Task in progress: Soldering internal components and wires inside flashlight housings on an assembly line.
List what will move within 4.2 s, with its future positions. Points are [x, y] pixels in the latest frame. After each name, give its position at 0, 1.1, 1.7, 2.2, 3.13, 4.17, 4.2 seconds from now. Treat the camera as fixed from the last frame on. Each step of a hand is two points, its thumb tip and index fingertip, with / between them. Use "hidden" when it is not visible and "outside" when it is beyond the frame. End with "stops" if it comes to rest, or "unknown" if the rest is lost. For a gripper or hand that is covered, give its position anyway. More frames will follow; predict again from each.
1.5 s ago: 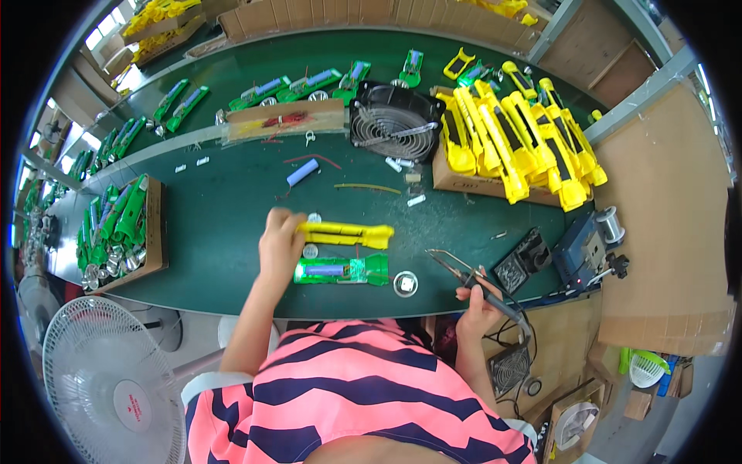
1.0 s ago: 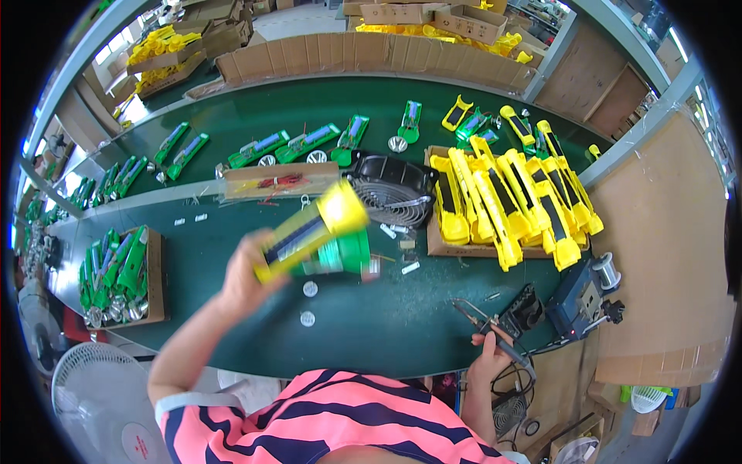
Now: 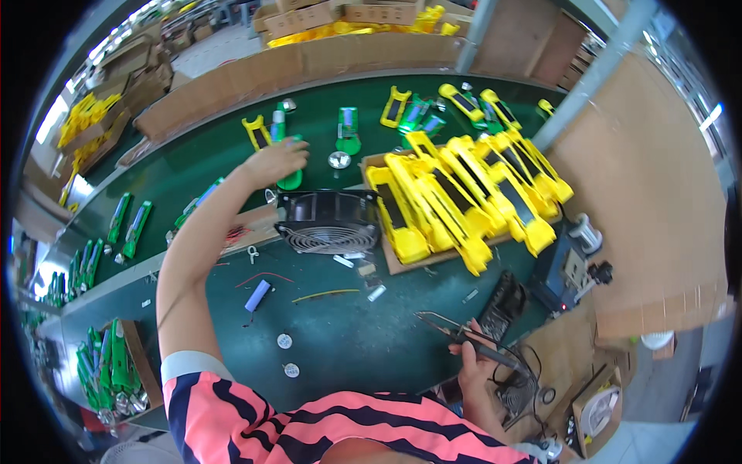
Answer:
soldering iron: [478, 346] [537, 300] [406, 366] [382, 350] [418, 358] [405, 356] [402, 356]
green flashlight half with battery: [290, 169] [326, 404] [319, 407] stops
yellow flashlight housing half: hidden [482, 241] [344, 362] [342, 359] [348, 359] [341, 362] [339, 363]
left hand: [292, 167]/[299, 162] [321, 375]/[324, 369] [311, 359]/[310, 358] [311, 360]/[314, 361] [314, 354]/[312, 357] [342, 383]/[346, 374] [343, 381]/[347, 373]
right hand: [464, 345]/[468, 331] [495, 297]/[517, 273] [387, 368]/[386, 357] [372, 352]/[369, 347] [397, 374]/[405, 344] [385, 370]/[387, 340] [382, 369]/[384, 340]

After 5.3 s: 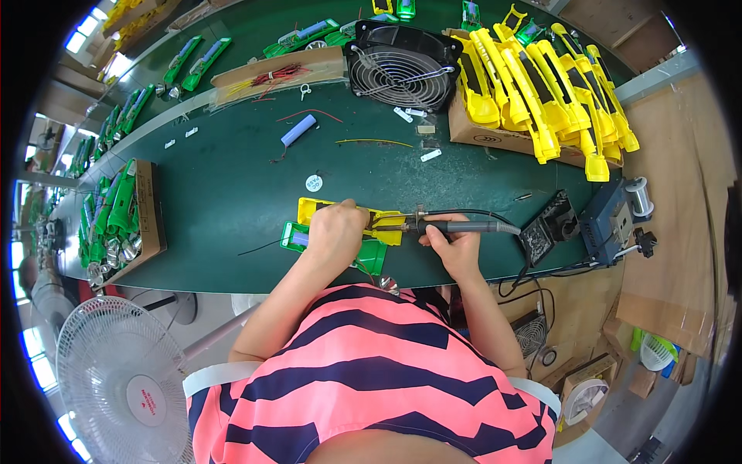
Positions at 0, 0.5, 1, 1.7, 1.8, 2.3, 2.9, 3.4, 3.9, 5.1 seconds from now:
soldering iron: [446, 226] [441, 256] [396, 248] [442, 265] [444, 273] [447, 263] [454, 262] [455, 272] [454, 266] [458, 256]
green flashlight half with battery: [334, 247] [334, 247] [337, 248] [351, 235] stops
yellow flashlight housing half: [351, 220] [351, 219] [352, 217] [362, 199] stops
left hand: [352, 228]/[360, 224] [356, 224]/[359, 223] [360, 232]/[357, 223] [367, 243]/[366, 239] [360, 243]/[358, 239] [356, 242]/[354, 238] [356, 240]/[354, 237] [322, 246]/[304, 259] [352, 251]/[359, 243] [352, 248]/[360, 241]
right hand: [426, 228]/[425, 220] [417, 256]/[426, 235] [372, 278]/[391, 224] [417, 265]/[423, 247] [427, 271]/[428, 260] [427, 260]/[431, 247] [440, 261]/[443, 247] [435, 267]/[438, 254] [434, 263]/[437, 251] [443, 255]/[444, 242]

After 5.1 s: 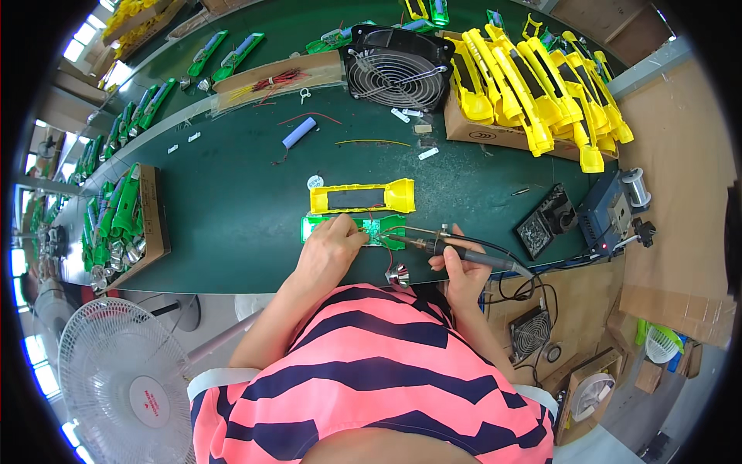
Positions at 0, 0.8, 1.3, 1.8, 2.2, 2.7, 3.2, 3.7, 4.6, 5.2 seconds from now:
soldering iron: [458, 252] [448, 256] [455, 256] [473, 257] [472, 256] [493, 256] [526, 247] [526, 248] [525, 253] [548, 159]
green flashlight half with battery: [355, 231] [355, 231] [355, 231] [355, 231] [355, 231] [355, 231] [366, 217] outside [362, 15] [362, 15]
yellow flashlight housing half: [362, 197] [362, 197] [362, 197] [362, 197] [362, 197] [360, 197] [355, 193] outside [348, 11] [348, 11]
green flashlight half with battery: [335, 39] [335, 39] [335, 39] [335, 39] [335, 39] [335, 39] [335, 39] [335, 39] outside [344, 253]
left hand: [354, 246]/[361, 239] [356, 243]/[361, 239] [356, 242]/[362, 237] [357, 241]/[361, 237] [358, 240]/[359, 236] [308, 193]/[317, 180] [322, 228]/[306, 209] [323, 13]/[300, 5] [328, 6]/outside [317, 248]/[304, 232]
right hand: [443, 250]/[444, 238] [429, 255]/[433, 242] [436, 254]/[438, 241] [455, 252]/[458, 240] [457, 253]/[461, 239] [480, 251]/[486, 238] [521, 241]/[524, 234] [516, 242]/[522, 236] [512, 249]/[520, 237] [533, 145]/[550, 128]

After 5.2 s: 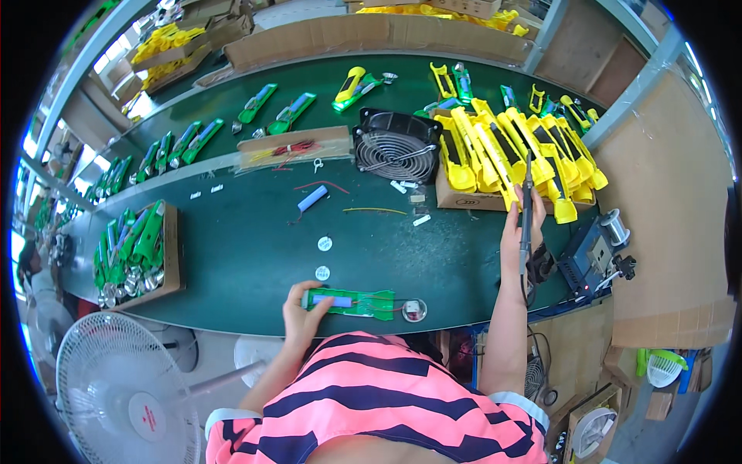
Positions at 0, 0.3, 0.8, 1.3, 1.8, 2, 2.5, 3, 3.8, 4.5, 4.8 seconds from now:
soldering iron: [526, 215] [559, 231] [445, 296] [436, 306] [426, 285] [424, 285] [421, 286] [447, 297] [438, 302] [451, 298] [449, 286]
yellow flashlight housing half: [496, 165] [512, 179] [405, 257] [384, 283] [381, 283] [379, 283] [379, 282] [381, 284] [384, 284] [367, 280] [368, 281]
left hand: [325, 297]/[314, 282] [349, 324]/[347, 321] [388, 310]/[390, 305] [370, 293]/[374, 288] [347, 281]/[348, 282] [346, 280]/[346, 280] [345, 278]/[345, 280] [345, 279]/[346, 280] [374, 312]/[383, 303] [371, 289]/[372, 289] [370, 289]/[373, 289]
right hand: [513, 204]/[527, 187] [534, 215]/[560, 206] [432, 296]/[440, 278] [420, 315]/[426, 287] [417, 285]/[417, 280] [412, 285]/[412, 280] [407, 287]/[407, 281] [432, 298]/[436, 285] [418, 311]/[430, 282] [430, 298]/[435, 285] [434, 290]/[435, 281]

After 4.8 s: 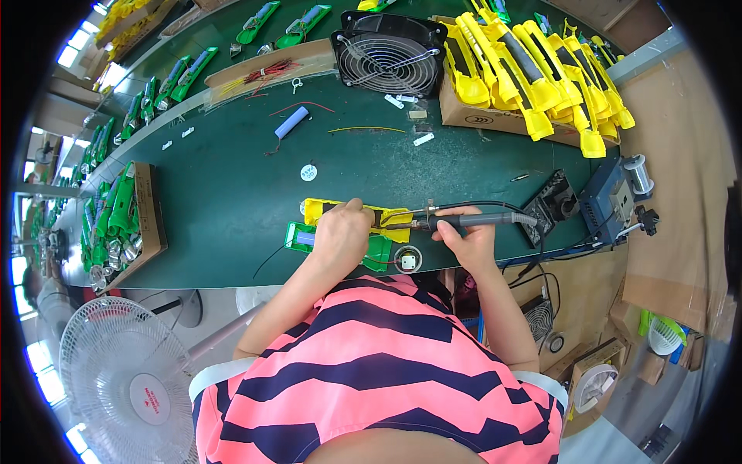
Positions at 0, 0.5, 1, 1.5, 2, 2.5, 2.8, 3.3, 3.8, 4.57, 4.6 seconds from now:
soldering iron: [454, 220] [450, 227] [440, 254] [413, 235] [443, 252] [452, 256] [448, 253] [457, 254] stops
green flashlight half with battery: [339, 245] [339, 245] [339, 245] [360, 239] [353, 230] stops
yellow flashlight housing half: [357, 218] [358, 218] [359, 219] [366, 197] stops
left hand: [363, 224]/[366, 223] [363, 223]/[365, 223] [363, 223]/[364, 223] [346, 245]/[336, 234] [368, 240]/[366, 236] [357, 239]/[355, 236] stops
right hand: [437, 225]/[438, 214] [432, 230]/[432, 221] [413, 258]/[425, 228] [393, 261]/[403, 213] [418, 258]/[426, 234] [435, 253]/[438, 240] [434, 250]/[437, 236] [440, 250]/[443, 238] [444, 252]/[446, 239] [437, 252]/[442, 238] [436, 252]/[442, 238]

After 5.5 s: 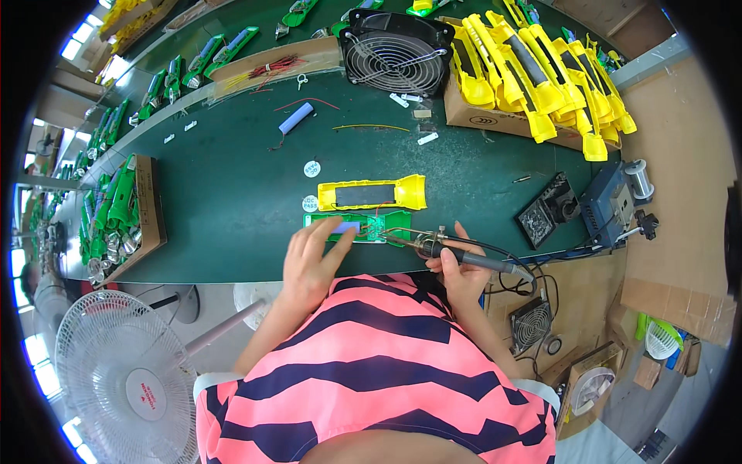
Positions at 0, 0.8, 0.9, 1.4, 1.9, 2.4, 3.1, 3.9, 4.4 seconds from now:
soldering iron: [459, 255] [453, 243] [453, 243] [459, 242] [486, 248] [519, 239] [519, 228] [523, 239] [529, 140]
green flashlight half with battery: [357, 227] [357, 227] [357, 227] [357, 227] [357, 227] [368, 237] [297, 3] outside outside
yellow flashlight housing half: [371, 194] [371, 194] [371, 194] [371, 194] [374, 191] [366, 224] [290, 0] outside outside
green flashlight half with battery: [299, 10] [299, 10] [299, 10] [299, 10] [299, 10] [299, 10] [299, 10] outside [318, 216]
left hand: [337, 253]/[350, 230] [359, 248]/[366, 237] [359, 248]/[366, 236] [359, 246]/[365, 236] [330, 194]/[335, 176] [334, 249]/[323, 233] [294, 19]/[280, 13] outside [336, 219]/[334, 215]
right hand: [439, 253]/[443, 240] [439, 241]/[441, 233] [438, 240]/[441, 232] [449, 239]/[449, 228] [472, 244]/[477, 229] [511, 230]/[517, 220] [509, 222]/[516, 214] [511, 230]/[521, 216] [523, 131]/[537, 116]

